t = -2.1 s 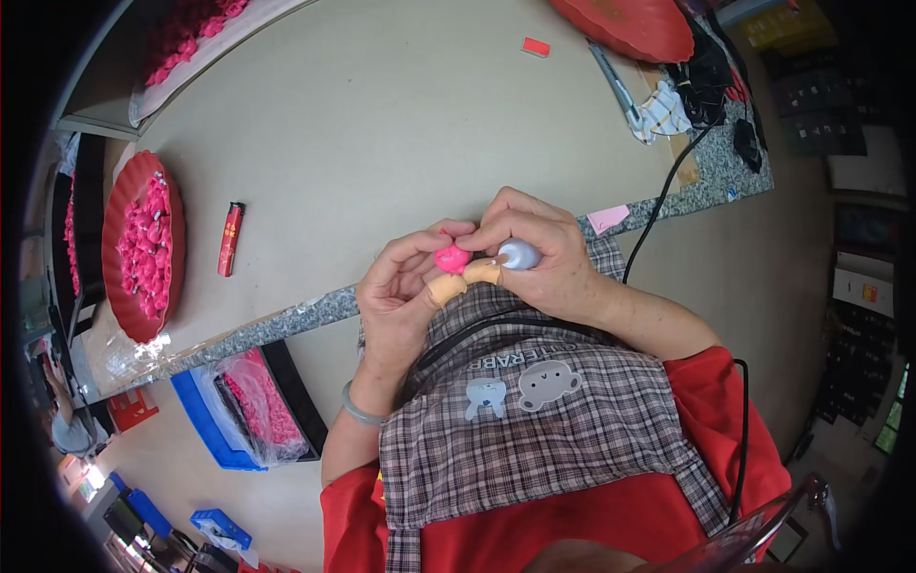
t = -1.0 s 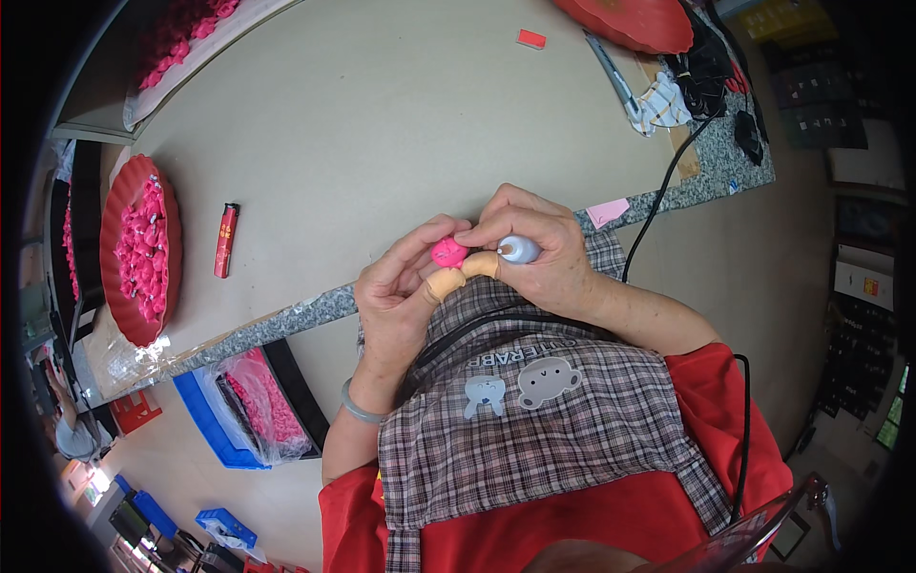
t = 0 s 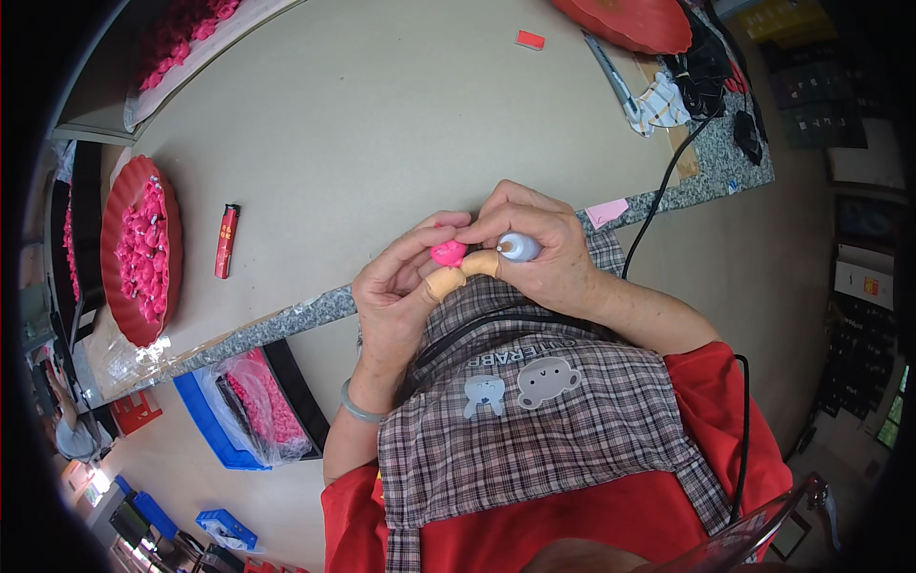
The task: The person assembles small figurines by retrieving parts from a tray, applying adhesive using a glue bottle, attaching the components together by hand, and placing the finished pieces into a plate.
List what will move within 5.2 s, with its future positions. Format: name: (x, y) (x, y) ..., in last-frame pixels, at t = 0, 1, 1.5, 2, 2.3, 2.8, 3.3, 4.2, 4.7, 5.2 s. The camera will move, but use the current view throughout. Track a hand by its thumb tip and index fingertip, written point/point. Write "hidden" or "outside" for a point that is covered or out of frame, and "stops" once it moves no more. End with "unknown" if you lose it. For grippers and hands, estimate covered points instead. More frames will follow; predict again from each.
translucent glue bottle: (521, 246) (555, 250) (546, 232) (543, 230) (542, 229) (539, 221) (532, 212) (515, 186) (441, 89) (434, 114)
pink figurine: (448, 252) (425, 259) (399, 249) (404, 262) (404, 259) (348, 240) (247, 253) hidden hidden hidden
left hand: (457, 273)/(447, 219) (384, 271)/(417, 223) (343, 265)/(405, 215) (369, 286)/(413, 225) (379, 286)/(409, 227) (346, 286)/(327, 217) (274, 277)/(226, 244) (133, 251)/(108, 227) (231, 68)/(227, 34) outside
right hand: (464, 266)/(466, 242) (493, 267)/(485, 234) (488, 243)/(482, 222) (488, 243)/(481, 221) (488, 243)/(481, 221) (488, 234)/(478, 215) (488, 224)/(474, 206) (471, 196)/(460, 178) (414, 113)/(402, 78) (415, 124)/(398, 105)

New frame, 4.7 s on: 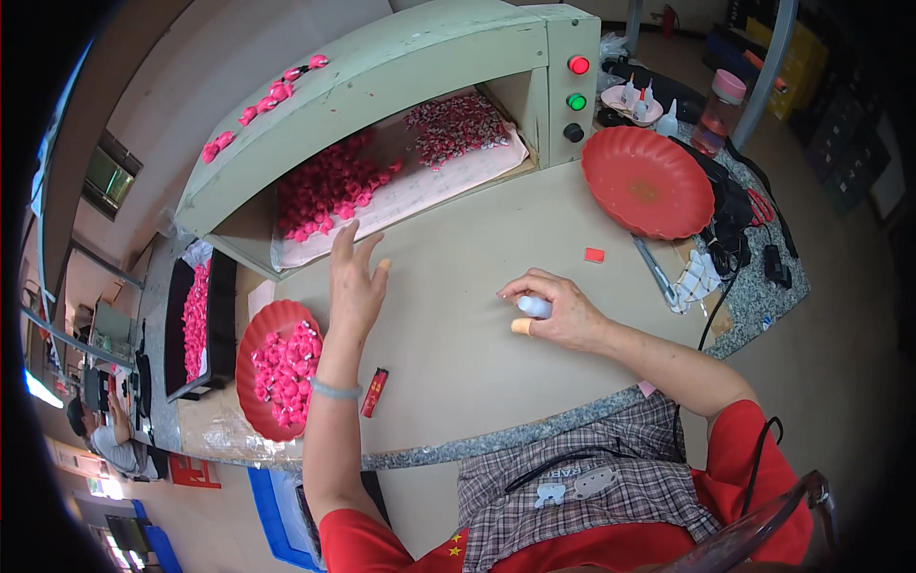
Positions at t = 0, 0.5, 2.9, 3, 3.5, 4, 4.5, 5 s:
translucent glue bottle: (535, 307) (532, 322) (550, 298) (552, 285) (568, 345) (597, 354) (601, 363) (600, 390)
pink figurine head: hidden hidden (460, 237) (471, 280) (494, 389) (509, 410) (513, 406) (518, 410)
left hand: (381, 264)/(377, 236) (450, 145)/(439, 123) (443, 236)/(449, 217) (458, 294)/(468, 268) (485, 397)/(497, 379) (493, 409)/(504, 392) (505, 420)/(512, 386) (500, 412)/(513, 391)
right hand: (518, 324)/(509, 299) (519, 330)/(507, 316) (527, 318)/(514, 302) (538, 301)/(525, 272) (568, 354)/(547, 331) (591, 366)/(592, 328) (600, 365)/(594, 326) (596, 407)/(600, 344)

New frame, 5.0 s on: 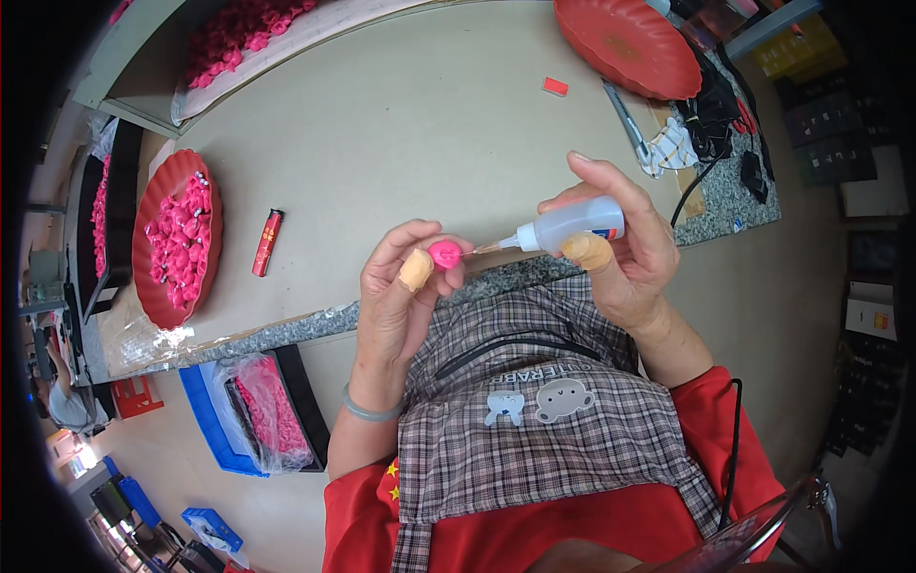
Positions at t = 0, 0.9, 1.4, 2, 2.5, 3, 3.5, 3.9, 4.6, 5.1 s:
translucent glue bottle: (572, 225) (559, 232) (557, 231) (556, 232) (553, 232) (558, 231) (558, 228) (558, 231) (554, 253) (553, 264)
pink figurine head: (445, 255) (441, 257) (440, 254) (442, 256) (447, 266) (447, 269) (450, 274) (448, 276) (455, 263) (453, 262)
left hand: (420, 256)/(439, 228) (425, 257)/(438, 231) (430, 258)/(436, 232) (428, 260)/(437, 233) (429, 254)/(450, 244) (428, 255)/(456, 248) (432, 256)/(463, 255) (428, 261)/(462, 260) (446, 276)/(453, 240) (464, 286)/(459, 240)
right hand: (566, 249)/(574, 158) (540, 259)/(557, 169) (538, 263)/(553, 171) (540, 259)/(554, 169) (540, 254)/(548, 174) (552, 256)/(552, 172) (549, 249)/(549, 172) (549, 257)/(549, 176) (533, 290)/(549, 200) (530, 301)/(549, 217)

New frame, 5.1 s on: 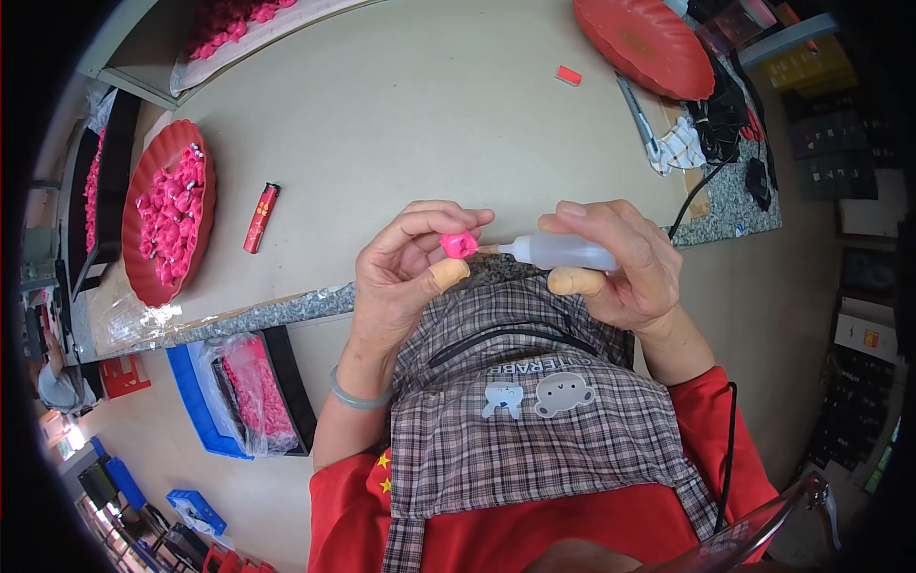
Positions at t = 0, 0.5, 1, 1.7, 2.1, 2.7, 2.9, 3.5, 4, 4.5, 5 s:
translucent glue bottle: (567, 252) (572, 253) (567, 247) (564, 242) (564, 239) (568, 237) (568, 239) (561, 243) (565, 240) (562, 229) (548, 95)
pink figurine head: (458, 245) (457, 240) (457, 238) (460, 238) (461, 239) (463, 234) (462, 235) (459, 235) (461, 235) (456, 232) (415, 202)
left hand: (469, 271)/(465, 223) (474, 267)/(458, 219) (474, 263)/(459, 218) (474, 262)/(462, 218) (474, 263)/(465, 218) (458, 255)/(465, 209) (460, 257)/(466, 211) (464, 258)/(464, 215) (448, 241)/(462, 213) (441, 243)/(457, 209) (395, 210)/(417, 180)
right hand: (539, 290)/(568, 203) (547, 291)/(576, 209) (543, 282)/(571, 206) (539, 277)/(565, 197) (539, 275)/(567, 194) (544, 273)/(568, 188) (543, 275)/(571, 193) (535, 275)/(557, 203) (536, 275)/(561, 198) (539, 264)/(562, 191) (528, 113)/(538, 72)

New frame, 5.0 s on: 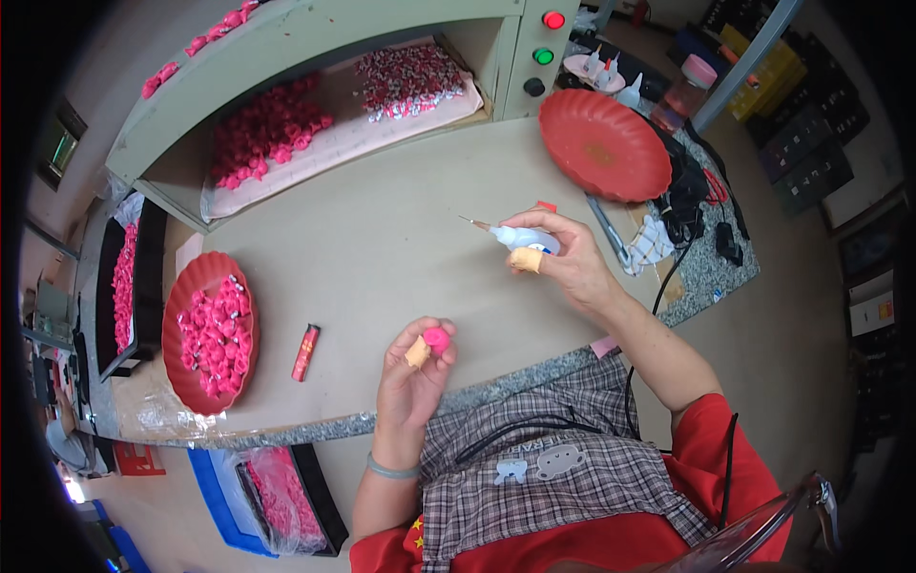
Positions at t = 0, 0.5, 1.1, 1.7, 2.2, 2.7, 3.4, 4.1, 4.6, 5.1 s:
translucent glue bottle: (527, 239) (460, 112) (431, 97) (482, 186) (535, 312) (544, 352) (542, 338) (540, 348) (552, 361) (548, 368)
pink figurine head: (435, 340) (449, 340) (449, 341) (448, 339) (477, 357) (486, 367) (492, 369) stops
small white and pink figurine part: hidden hidden hidden (450, 210) (492, 330) (501, 355) (500, 347) (502, 362) (509, 370) (505, 372)
left hand: (420, 347)/(435, 322) (432, 346)/(449, 325) (436, 348)/(452, 325) (432, 344)/(450, 321) (472, 359)/(479, 337) (481, 372)/(489, 350) (489, 373)/(495, 353) (482, 381)/(492, 365) (480, 376)/(487, 356) (485, 374)/(489, 356)
right hand: (513, 258)/(517, 220) (448, 127)/(454, 121) (435, 105)/(442, 96) (455, 209)/(447, 205) (503, 332)/(493, 324) (507, 358)/(507, 346) (514, 353)/(517, 342) (510, 370)/(512, 352) (516, 381)/(512, 359) (514, 382)/(508, 361)

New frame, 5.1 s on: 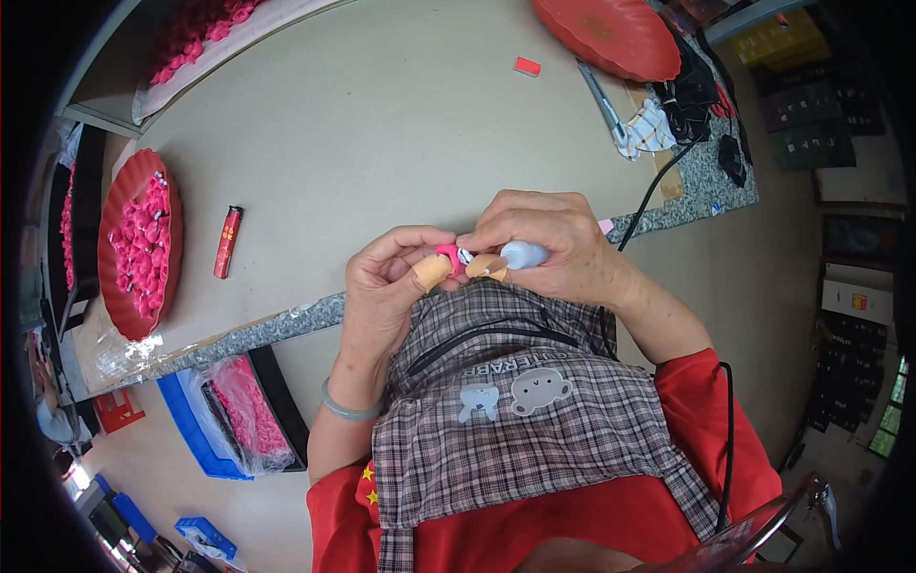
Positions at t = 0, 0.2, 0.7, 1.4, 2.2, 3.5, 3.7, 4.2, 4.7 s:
translucent glue bottle: (524, 255) (521, 260) (518, 268) (521, 278) (523, 274) (523, 278) (523, 278) (522, 276) (516, 284)
left hand: (439, 259)/(446, 236) (443, 257)/(448, 234) (444, 255)/(448, 235) (453, 259)/(457, 239) (459, 263)/(461, 248) (459, 265)/(461, 252) (461, 266)/(462, 253) (457, 263)/(459, 248) (450, 264)/(452, 237)
right hand: (477, 271)/(470, 242) (479, 273)/(470, 244) (493, 267)/(473, 243) (485, 281)/(476, 251) (491, 269)/(477, 257) (497, 273)/(480, 259) (499, 273)/(480, 259) (489, 271)/(479, 255) (478, 274)/(465, 246)

